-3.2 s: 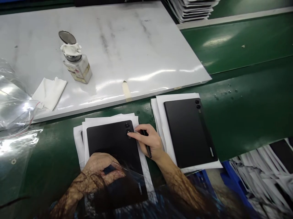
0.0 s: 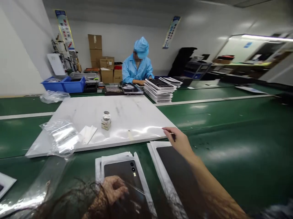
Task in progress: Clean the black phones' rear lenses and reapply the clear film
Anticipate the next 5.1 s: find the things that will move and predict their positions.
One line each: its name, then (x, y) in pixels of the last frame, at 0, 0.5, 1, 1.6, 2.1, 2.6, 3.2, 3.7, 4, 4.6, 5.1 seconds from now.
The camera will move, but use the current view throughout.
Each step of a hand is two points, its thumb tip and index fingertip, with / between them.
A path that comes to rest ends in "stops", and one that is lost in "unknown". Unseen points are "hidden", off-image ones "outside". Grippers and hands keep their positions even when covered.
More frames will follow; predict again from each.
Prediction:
black tweezers: (172, 135) (112, 116) (137, 137) (144, 179) (140, 186) (145, 185) (150, 176) (144, 174) (142, 161) (111, 118) (145, 153)
clear film sheet: hidden (127, 195) (130, 202) (132, 212) (131, 213) (130, 211) (130, 211) (130, 214) (130, 212) (117, 205) (126, 211)
small white cleaning wipe: (106, 117) (107, 116) (125, 132) (133, 167) (126, 174) (131, 175) (140, 164) (132, 164) (133, 153) (106, 116) (112, 131)
right hand: (160, 127)/(161, 133) (107, 116)/(106, 117) (125, 131)/(125, 134) (133, 163)/(131, 167) (129, 171)/(129, 175) (132, 170)/(133, 176) (141, 163)/(139, 166) (135, 162)/(133, 165) (133, 152)/(132, 155) (105, 112)/(106, 115) (136, 144)/(131, 151)

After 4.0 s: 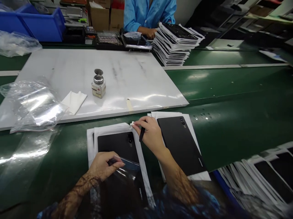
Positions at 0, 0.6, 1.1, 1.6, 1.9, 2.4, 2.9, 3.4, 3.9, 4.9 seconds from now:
black tweezers: (142, 132) (107, 82) (151, 127) (114, 101) (123, 101) (139, 139) (143, 150) (148, 156) (142, 154) (137, 159)
clear film sheet: (125, 175) (114, 170) (122, 175) (122, 175) (123, 171) (123, 174) (121, 179) (121, 175) (119, 180) (120, 181)
small white cleaning wipe: (133, 124) (100, 80) (108, 100) (109, 99) (105, 100) (114, 143) (116, 151) (120, 156) (117, 153) (115, 148)
left hand: (124, 162)/(123, 165) (126, 162)/(121, 162) (123, 159)/(120, 161) (126, 161)/(120, 164) (126, 162)/(121, 163) (115, 168)/(114, 163) (108, 167)/(109, 167) (110, 163)/(110, 162) (107, 166)/(110, 167) (107, 164)/(109, 165)
right hand: (133, 123)/(131, 126) (98, 73)/(100, 78) (140, 117)/(132, 124) (109, 99)/(109, 99) (109, 97)/(115, 103) (111, 138)/(122, 142) (125, 140)/(122, 138) (125, 147)/(126, 153) (131, 144)/(124, 141) (126, 146)/(118, 148)

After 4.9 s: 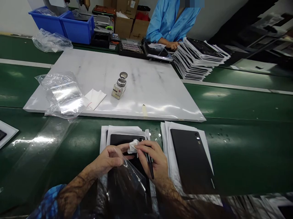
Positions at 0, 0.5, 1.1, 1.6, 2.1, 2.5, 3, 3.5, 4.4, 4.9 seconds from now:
black tweezers: (149, 162) (156, 151) (161, 165) (156, 161) (151, 160) (145, 153) (151, 124) (128, 86) (176, 161) (168, 171)
clear film sheet: (131, 179) (127, 178) (129, 177) (130, 175) (129, 174) (127, 166) (131, 164) (133, 164) (133, 179) (131, 179)
small white cleaning wipe: (133, 147) (134, 155) (138, 150) (136, 152) (136, 147) (131, 138) (136, 113) (121, 82) (123, 79) (123, 79)
left hand: (121, 161)/(120, 163) (118, 164)/(119, 165) (119, 158)/(120, 161) (120, 157)/(121, 160) (121, 156)/(121, 159) (118, 153)/(118, 152) (121, 152)/(122, 152) (131, 161)/(127, 157) (134, 165)/(127, 168) (133, 167)/(128, 170)
right hand: (138, 148)/(131, 148) (138, 137)/(134, 138) (138, 149)/(137, 157) (142, 145)/(139, 143) (134, 144)/(134, 145) (132, 139)/(129, 138) (136, 112)/(135, 112) (121, 80)/(120, 83) (187, 156)/(162, 157) (145, 165)/(147, 169)

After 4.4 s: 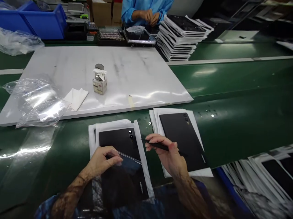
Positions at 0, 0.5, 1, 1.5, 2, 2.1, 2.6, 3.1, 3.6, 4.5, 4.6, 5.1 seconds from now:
black tweezers: (163, 147) (154, 158) (149, 153) (152, 148) (149, 135) (149, 136) (149, 136) (159, 156) (153, 156) (151, 142) (151, 142) (157, 144)
right hand: (170, 140)/(150, 145) (132, 156)/(135, 160) (129, 152)/(133, 155) (137, 142)/(142, 148) (137, 127)/(143, 134) (137, 127)/(143, 134) (137, 128)/(143, 134) (137, 156)/(143, 160) (133, 155)/(138, 161) (138, 135)/(142, 140) (138, 135)/(142, 140) (144, 135)/(142, 137)

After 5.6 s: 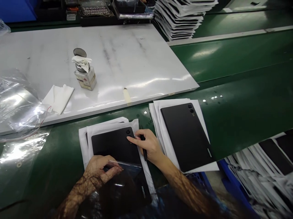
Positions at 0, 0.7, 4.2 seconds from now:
black tweezers: (144, 148) (142, 140) (111, 76)
clear film sheet: (127, 178) (127, 177) (125, 161)
small white cleaning wipe: (82, 63) (82, 63) (90, 72)
left hand: (118, 166)/(123, 169) (120, 165)/(124, 170) (127, 161)/(121, 162)
right hand: (131, 135)/(128, 137) (130, 130)/(124, 132) (96, 72)/(100, 79)

